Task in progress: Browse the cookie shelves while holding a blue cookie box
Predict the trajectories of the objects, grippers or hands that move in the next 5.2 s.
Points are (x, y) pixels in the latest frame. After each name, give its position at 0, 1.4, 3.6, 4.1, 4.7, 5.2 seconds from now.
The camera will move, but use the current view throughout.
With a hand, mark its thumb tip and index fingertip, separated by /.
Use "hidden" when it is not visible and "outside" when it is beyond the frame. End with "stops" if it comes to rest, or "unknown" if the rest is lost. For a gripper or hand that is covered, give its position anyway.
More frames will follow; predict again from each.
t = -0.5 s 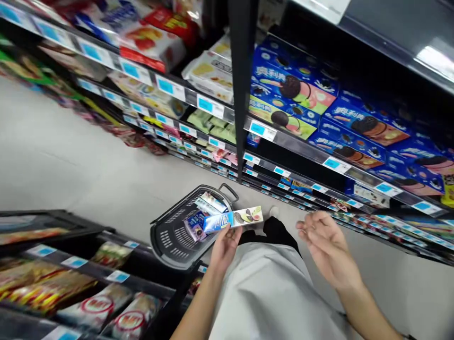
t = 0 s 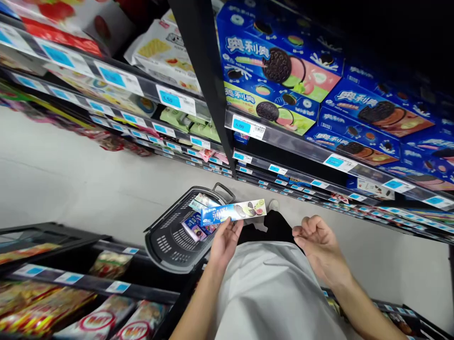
blue and white Oreo Thins cookie box: (233, 212) (261, 205) (326, 215) (328, 216) (331, 211) (293, 208)
left hand: (231, 218)/(230, 214) (262, 207)/(260, 208) (324, 216)/(321, 215) (327, 216)/(322, 215) (329, 212)/(322, 214) (293, 212)/(286, 207)
right hand: (297, 238)/(311, 235) (276, 242)/(275, 244) unknown

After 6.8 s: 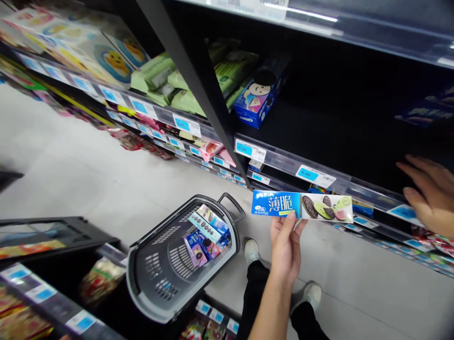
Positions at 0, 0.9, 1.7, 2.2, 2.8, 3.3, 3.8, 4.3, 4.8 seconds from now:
blue and white Oreo Thins cookie box: (302, 206) (298, 208) (278, 210) (283, 221) (282, 241) (290, 307) hidden hidden hidden
left hand: (292, 211)/(290, 208) (293, 214)/(287, 214) (274, 214)/(274, 216) (282, 223)/(278, 226) (273, 239)/(275, 243) (263, 329)/(267, 317) unknown

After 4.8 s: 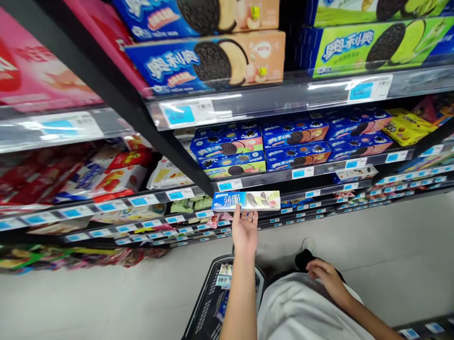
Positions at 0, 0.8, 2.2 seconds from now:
blue and white Oreo Thins cookie box: (246, 201) (245, 194) (349, 167)
left hand: (237, 206)/(241, 205) (242, 198)/(246, 197) (347, 168)/(351, 166)
right hand: (308, 266)/(307, 271) (319, 249)/(321, 271) (404, 160)/(390, 167)

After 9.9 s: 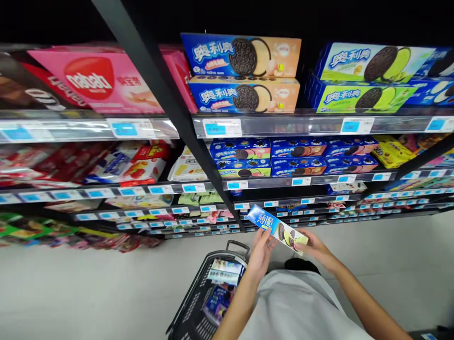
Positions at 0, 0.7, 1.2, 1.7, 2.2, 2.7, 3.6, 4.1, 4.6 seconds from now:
blue and white Oreo Thins cookie box: (277, 229) (314, 271) (290, 240) (274, 221) (278, 220) (282, 223) stops
left hand: (273, 228)/(272, 228) (269, 316)/(273, 324) (279, 251)/(284, 256) (259, 226)/(255, 215) (272, 221)/(263, 216) (277, 224)/(267, 220) (275, 225)/(271, 220) unknown
right hand: (296, 245)/(292, 234) (321, 285)/(322, 289) unknown

